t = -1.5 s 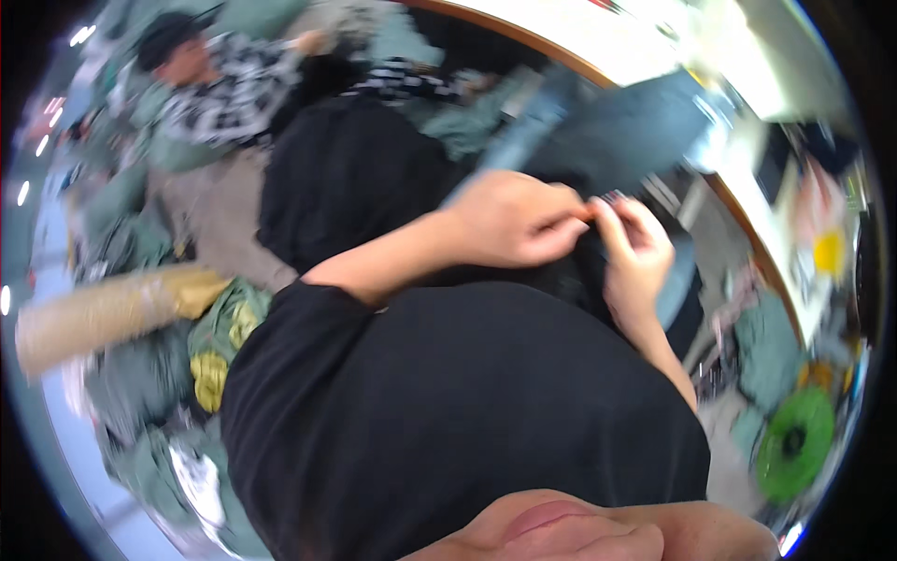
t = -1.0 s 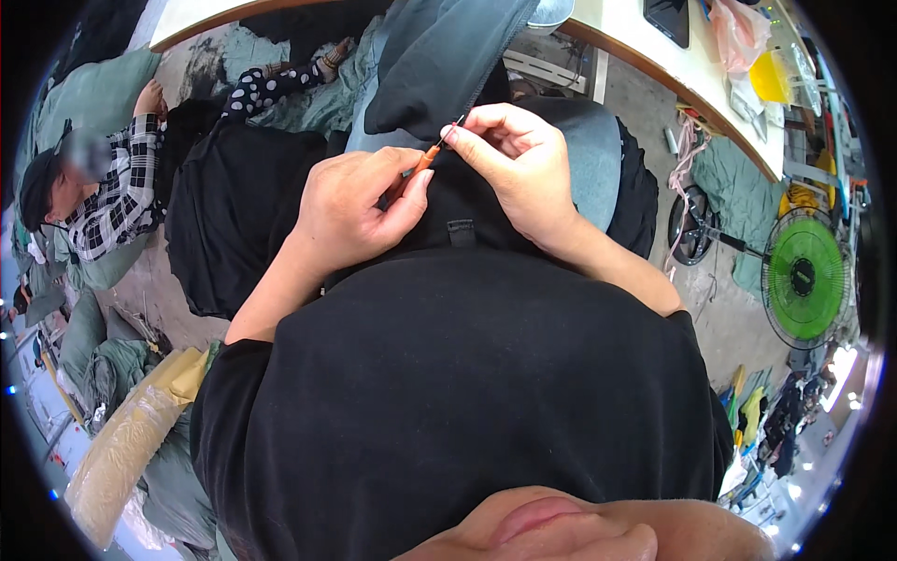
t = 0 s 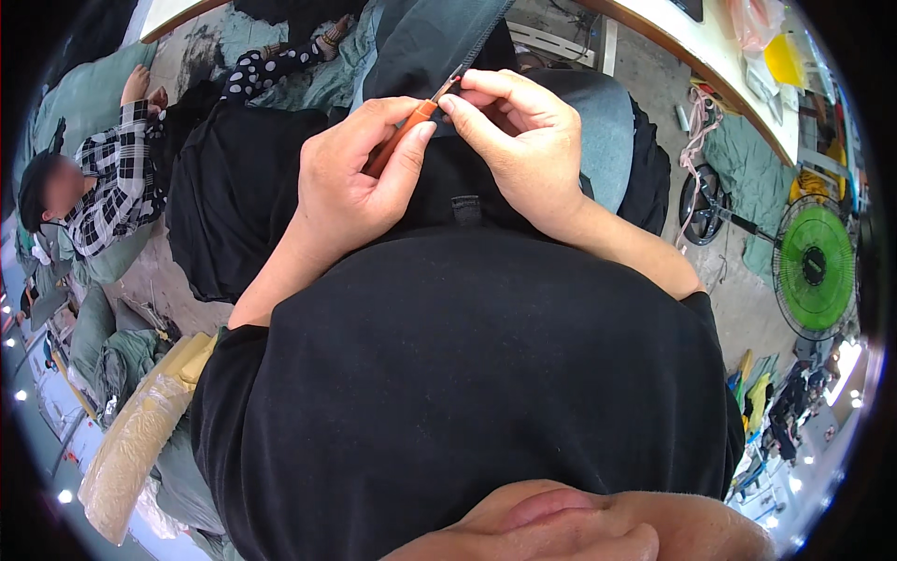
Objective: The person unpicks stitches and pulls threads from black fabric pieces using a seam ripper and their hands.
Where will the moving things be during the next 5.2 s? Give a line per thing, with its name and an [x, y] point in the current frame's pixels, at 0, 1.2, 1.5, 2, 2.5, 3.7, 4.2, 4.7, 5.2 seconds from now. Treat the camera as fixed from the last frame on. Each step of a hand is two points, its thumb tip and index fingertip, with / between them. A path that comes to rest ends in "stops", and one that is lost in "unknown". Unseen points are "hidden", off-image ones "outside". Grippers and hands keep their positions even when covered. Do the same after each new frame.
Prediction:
orange-handled seam ripper: [422, 114] [425, 107] [428, 101] [434, 87] [420, 111] [440, 96] [453, 68] [460, 44] [478, 13]
black fabric piece: [435, 49] [441, 33] [438, 33] [439, 31] [437, 36] [452, 37] [460, 22] [480, 10] [498, 16]
left hand: [423, 129]/[427, 108] [425, 123]/[431, 107] [429, 118]/[433, 103] [433, 105]/[436, 90] [411, 126]/[414, 122] [444, 112]/[441, 112] [457, 82]/[447, 88] [459, 60]/[449, 68] [475, 29]/[470, 33]

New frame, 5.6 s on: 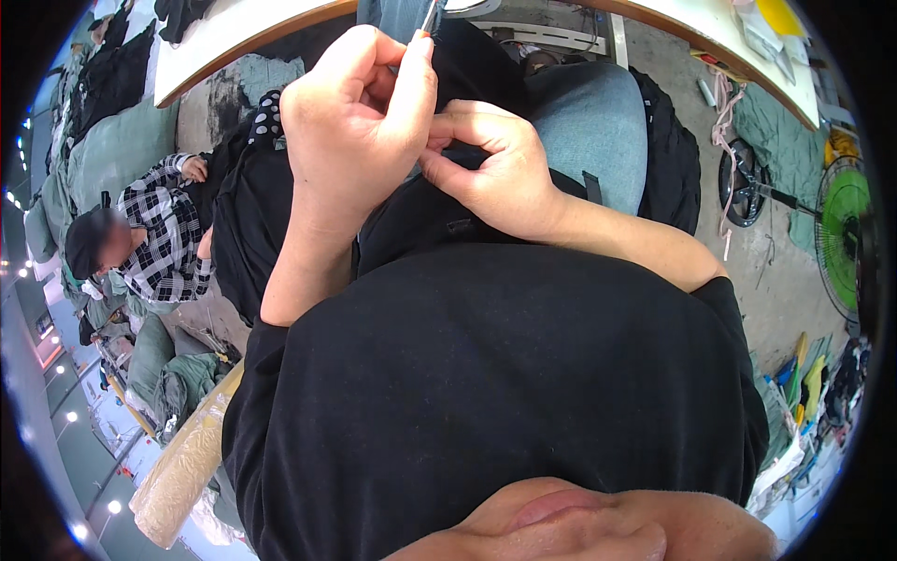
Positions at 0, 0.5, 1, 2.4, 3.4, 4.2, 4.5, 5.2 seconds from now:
orange-handled seam ripper: [422, 34] [430, 7] outside [404, 143] [407, 122] [405, 130] [407, 114] [376, 84]
black fabric piece: [455, 63] [472, 67] [480, 66] [416, 62] [413, 56] [412, 57] [413, 52] [421, 64]
left hand: [422, 55]/[408, 73] [437, 26]/[414, 45] [443, 1]/[412, 27] [402, 161]/[401, 110] [404, 146]/[406, 107] [401, 154]/[403, 115] [403, 140]/[406, 103] [379, 102]/[367, 59]
right hand: [421, 157]/[410, 131] [419, 157]/[408, 134] [416, 158]/[405, 136] [427, 158]/[421, 92] [425, 162]/[416, 93] [423, 165]/[416, 94] [422, 164]/[416, 92] [438, 151]/[430, 111]

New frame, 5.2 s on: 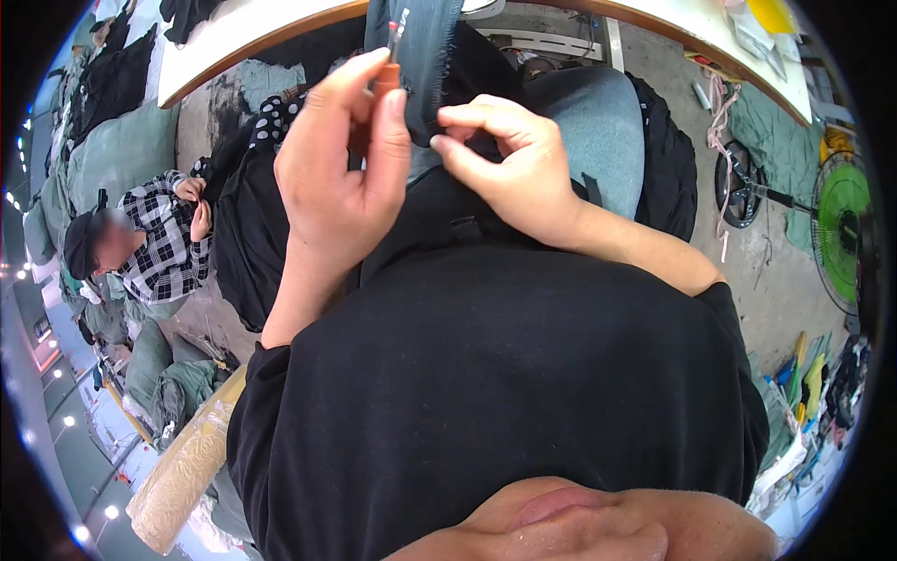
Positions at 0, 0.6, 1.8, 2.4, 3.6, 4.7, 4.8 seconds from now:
orange-handled seam ripper: [388, 77] [464, 115] [294, 69] hidden [436, 75] [439, 45] [437, 41]
black fabric piece: [428, 63] [493, 184] [447, 118] [438, 14] [417, 37] [415, 15] [414, 14]
left hand: [391, 95]/[380, 54] [523, 158]/[541, 100] [329, 64]/[341, 49] outside [437, 92]/[447, 105] [439, 67]/[423, 54] [440, 63]/[423, 50]
right hand: [443, 147]/[436, 108] [564, 143]/[547, 117] [552, 54]/[540, 43] [524, 11]/[531, 11] [459, 66]/[458, 50] [451, 60]/[452, 49] [452, 59]/[451, 47]

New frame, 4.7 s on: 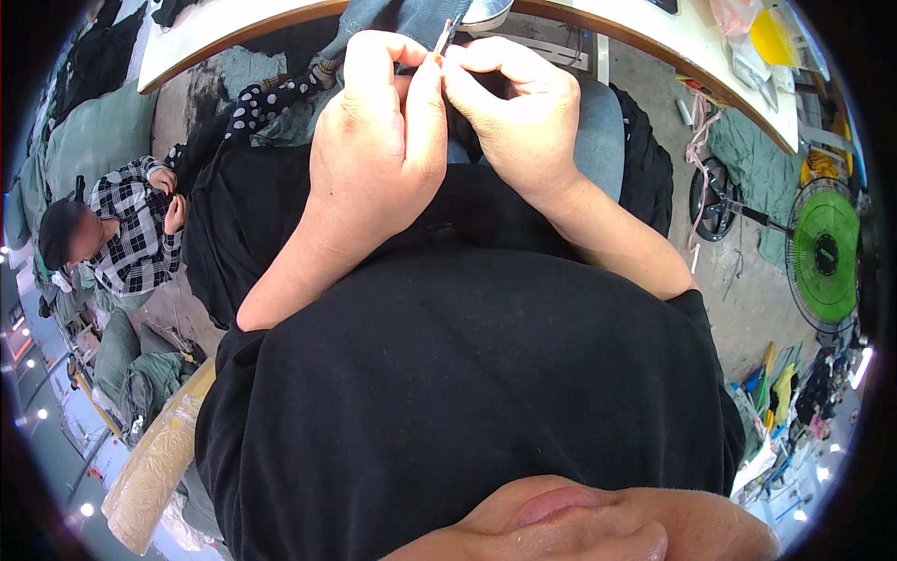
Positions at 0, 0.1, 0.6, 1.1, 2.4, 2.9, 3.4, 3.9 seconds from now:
orange-handled seam ripper: [436, 56] [435, 52] [444, 39] [454, 4] hidden hidden hidden [100, 289]
black fabric piece: [413, 21] [413, 20] [426, 10] [487, 78] [414, 62] [104, 366] [190, 298] [146, 339]
left hand: [433, 79]/[418, 64] [435, 76]/[419, 60] [454, 58]/[431, 37] [470, 23]/[446, 19] [438, 120]/[410, 56] [73, 431]/[50, 401] [100, 474]/[90, 459] [116, 272]/[108, 277]
right hand: [445, 72]/[448, 60] [446, 70]/[446, 58] [437, 72]/[450, 61] [433, 75]/[449, 63] [448, 90]/[443, 82] [396, 142]/[382, 117] [409, 158]/[414, 151] [360, 507]/[329, 502]

